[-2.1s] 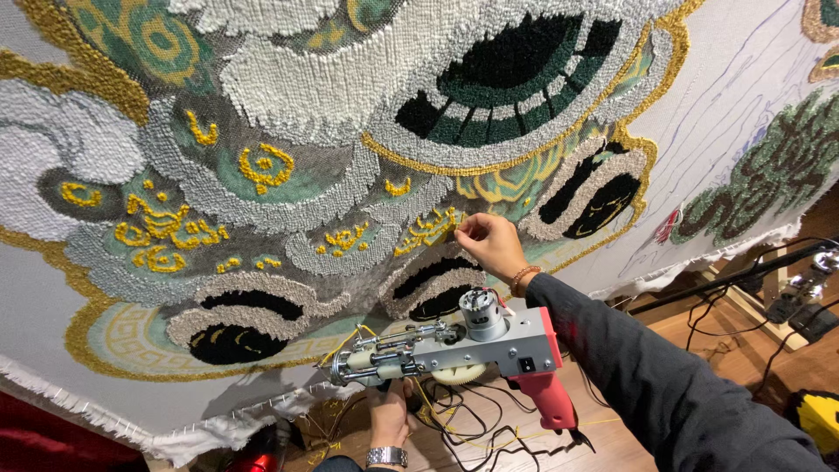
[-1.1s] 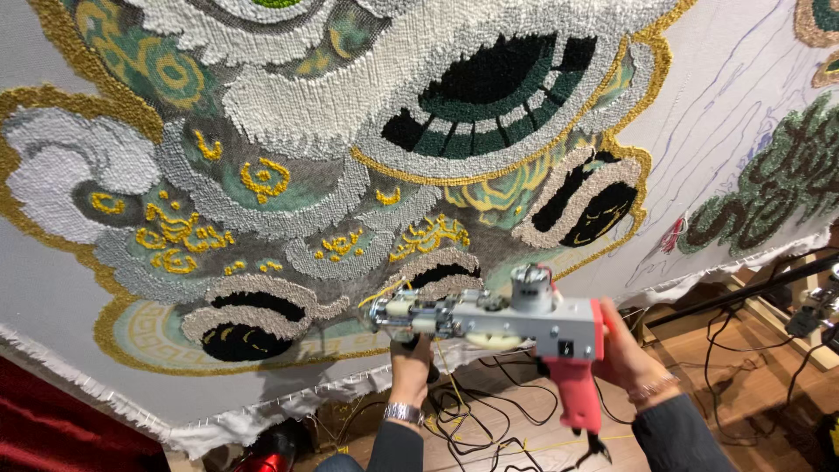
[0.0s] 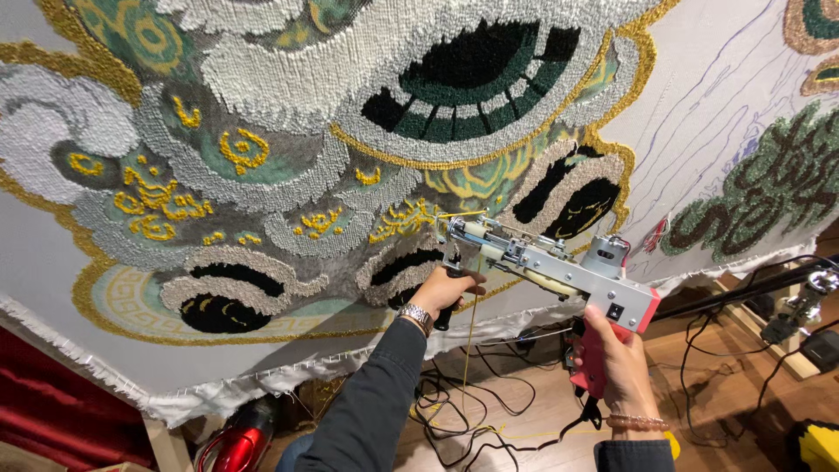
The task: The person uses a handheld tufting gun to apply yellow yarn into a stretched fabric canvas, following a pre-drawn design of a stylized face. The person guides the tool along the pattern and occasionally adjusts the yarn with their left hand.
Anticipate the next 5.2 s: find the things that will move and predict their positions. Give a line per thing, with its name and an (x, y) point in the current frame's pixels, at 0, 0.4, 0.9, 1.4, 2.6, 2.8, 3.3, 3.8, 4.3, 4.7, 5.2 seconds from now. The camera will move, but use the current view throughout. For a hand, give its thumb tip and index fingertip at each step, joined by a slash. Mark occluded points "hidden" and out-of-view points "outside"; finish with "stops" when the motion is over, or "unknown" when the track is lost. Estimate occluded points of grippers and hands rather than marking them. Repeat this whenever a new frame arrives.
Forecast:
silver and pink tufting gun: (564, 275) (554, 272) (544, 266) (517, 257) (490, 261) (488, 260) (499, 259) (503, 260) (549, 257) (574, 257) (589, 268)
left hand: (476, 278)/(483, 281) (472, 282)/(474, 289) (472, 272)/(469, 280) (451, 252)/(443, 261) (428, 242)/(422, 247) (429, 241)/(421, 246) (430, 242)/(418, 247) (432, 242)/(421, 248) (475, 252)/(473, 245) (494, 255)/(484, 239) (502, 263)/(506, 263)
right hand: (590, 311)/(586, 318) (580, 305)/(578, 311) (568, 301)/(566, 310) (518, 298)/(524, 309) (494, 307)/(512, 303) (492, 305)/(506, 296) (491, 306)/(503, 284) (496, 308)/(502, 316) (561, 299)/(547, 300) (598, 304)/(574, 307) (621, 320)/(593, 316)

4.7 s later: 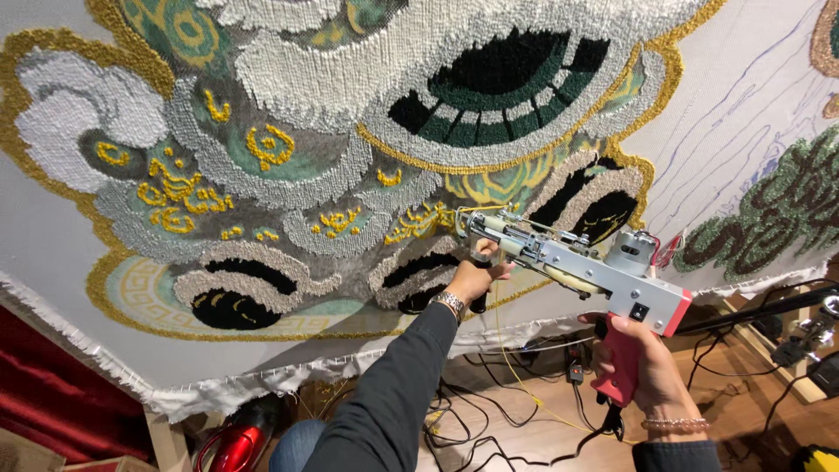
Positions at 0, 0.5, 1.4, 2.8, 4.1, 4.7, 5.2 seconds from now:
silver and pink tufting gun: (593, 273) (607, 285) (581, 291) (537, 274) (536, 276) (543, 275) (559, 272)
left hand: (509, 266)/(499, 249) (517, 275)/(521, 274) (487, 293)/(489, 296) (483, 271)/(479, 273) (474, 250)/(475, 258) (469, 250)/(470, 258) (487, 255)/(488, 249)
right hand: (618, 323)/(591, 323) (640, 339)/(610, 333) (602, 341)/(570, 338) (535, 322)/(533, 323) (532, 320)/(530, 327) (536, 316)/(522, 323) (566, 319)/(537, 320)

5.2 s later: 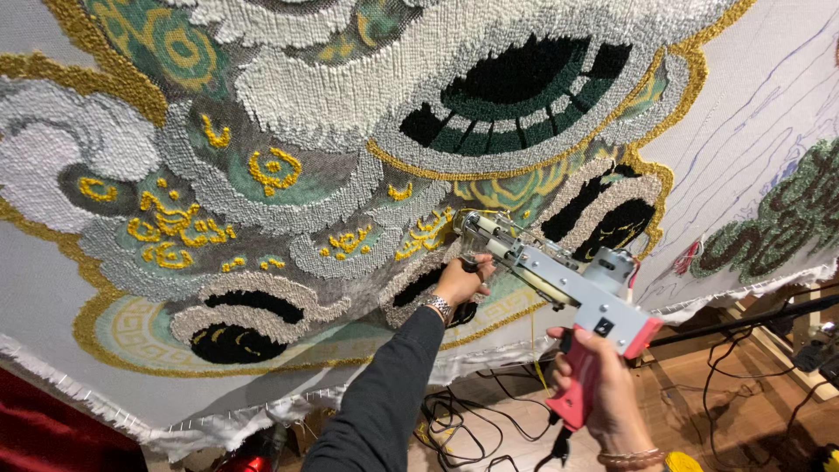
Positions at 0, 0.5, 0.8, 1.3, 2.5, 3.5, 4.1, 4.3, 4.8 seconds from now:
silver and pink tufting gun: (569, 283) (615, 289) (631, 291) (610, 292) (554, 283) (540, 288) (543, 287) (573, 280) (638, 280)
left hand: (492, 266)/(492, 260) (528, 283)/(526, 276) (542, 292)/(533, 291) (516, 300)/(522, 302) (492, 262)/(491, 267) (487, 256)/(484, 258) (487, 259)/(480, 258) (502, 272)/(507, 265) (533, 295)/(544, 295)
right hand: (584, 336)/(551, 337) (664, 342)/(614, 346) (678, 352)/(625, 350) (653, 346)/(610, 349) (573, 337)/(577, 312) (582, 340)/(589, 322) (588, 341)/(594, 310) (609, 332)/(604, 293) (690, 337)/(663, 313)

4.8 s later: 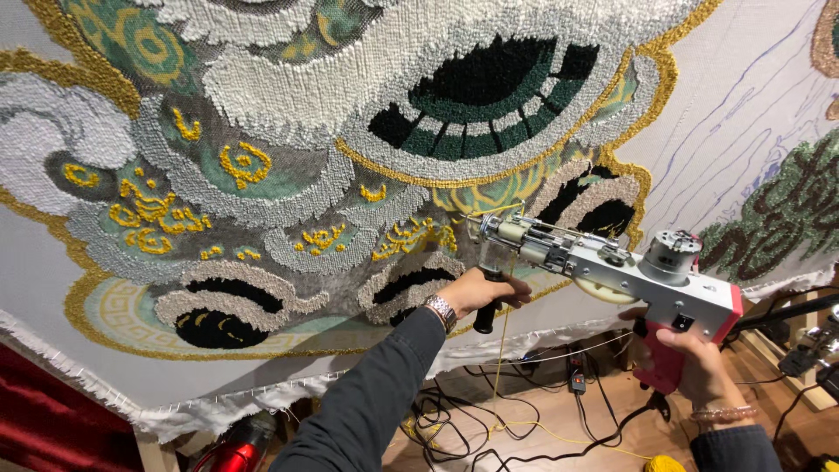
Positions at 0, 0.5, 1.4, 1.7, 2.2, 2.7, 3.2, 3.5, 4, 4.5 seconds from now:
silver and pink tufting gun: (616, 278) (603, 285) (588, 285) (580, 281) (544, 278) (524, 278) (526, 277) (526, 275) (572, 265) (639, 251)
left hand: (513, 290)/(525, 291) (503, 293)/(504, 294) (494, 303)/(488, 307) (491, 289)/(486, 296) (485, 265)/(479, 269) (473, 257)/(474, 255) (475, 255)/(476, 249) (474, 254)/(476, 250) (498, 270)/(503, 264) (527, 254)/(526, 271)
right hand: (664, 336)/(640, 312) (648, 340)/(624, 327) (629, 340)/(613, 331) (617, 335)/(604, 326) (566, 332)/(570, 303) (547, 333)/(564, 317) (548, 333)/(565, 320) (549, 331)/(565, 321) (598, 320)/(596, 282) (696, 301)/(639, 287)

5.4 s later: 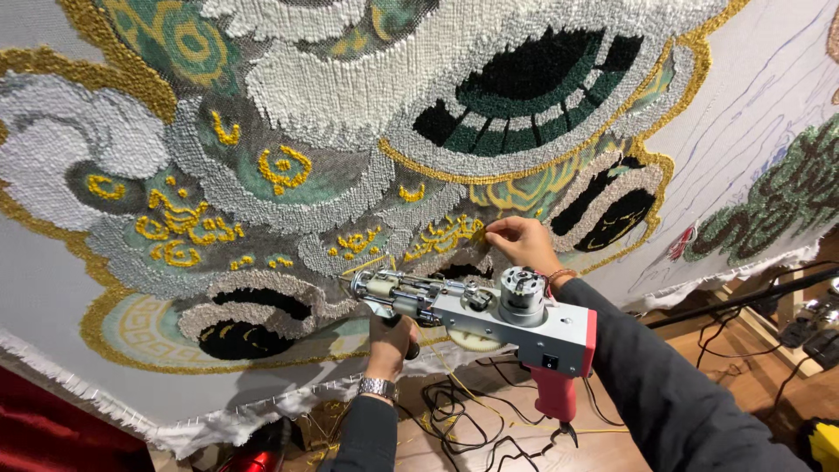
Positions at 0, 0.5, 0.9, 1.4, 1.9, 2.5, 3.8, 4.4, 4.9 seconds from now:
silver and pink tufting gun: (488, 323) (486, 334) (484, 341) (478, 344) (479, 351) (475, 352) (557, 318) (622, 326) (626, 320)
left hand: (408, 316)/(402, 315) (409, 323)/(401, 315) (411, 330)/(405, 326) (409, 326)/(405, 319) (409, 333)/(406, 327) (409, 329)/(409, 319) (461, 330)/(462, 330) (504, 335)/(493, 292) (514, 315)/(507, 303)
right hand: (488, 235)/(489, 230) (479, 227)/(485, 225) (482, 229)/(486, 230) (480, 230)/(484, 231) (481, 225)/(483, 227) (481, 239)/(485, 236) (603, 335)/(596, 326) (678, 356)/(663, 344) (705, 361)/(666, 357)

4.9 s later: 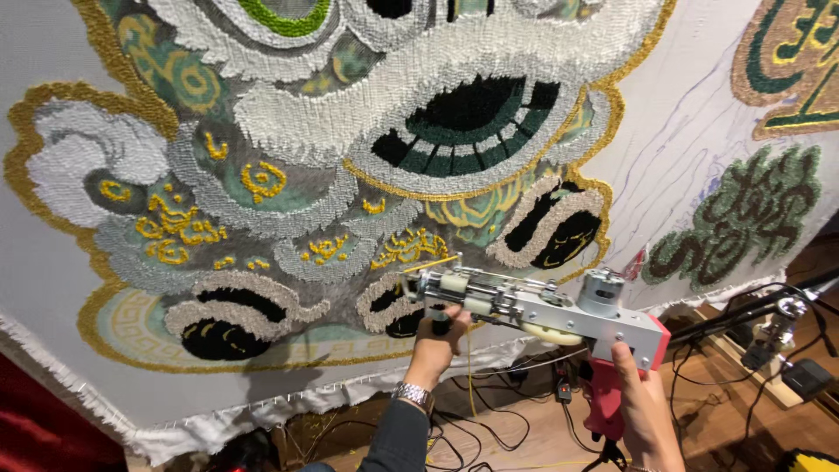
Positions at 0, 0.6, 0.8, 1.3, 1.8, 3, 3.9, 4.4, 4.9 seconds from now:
silver and pink tufting gun: (561, 317) (540, 249) (501, 244) (411, 254) (405, 246) (562, 124) (619, 87) (669, 87) (683, 81)
yellow yarn strand: (469, 375) (459, 339) (484, 338) (512, 364) (589, 37) hidden hidden hidden hidden
left hand: (468, 317)/(464, 308) (440, 285)/(450, 290) (407, 283)/(414, 288) (346, 298)/(359, 311) (343, 282)/(349, 293) (443, 180)/(440, 194) (474, 114)/(473, 127) (521, 108)/(516, 122) (528, 92)/(525, 110)
right hand: (620, 346)/(598, 350) (468, 378)/(476, 386) (535, 365)/(537, 367) (692, 271)/(700, 287) outside (622, 140)/(605, 173) (688, 117)/(660, 150) (726, 121)/(697, 158) (739, 112)/(696, 150)

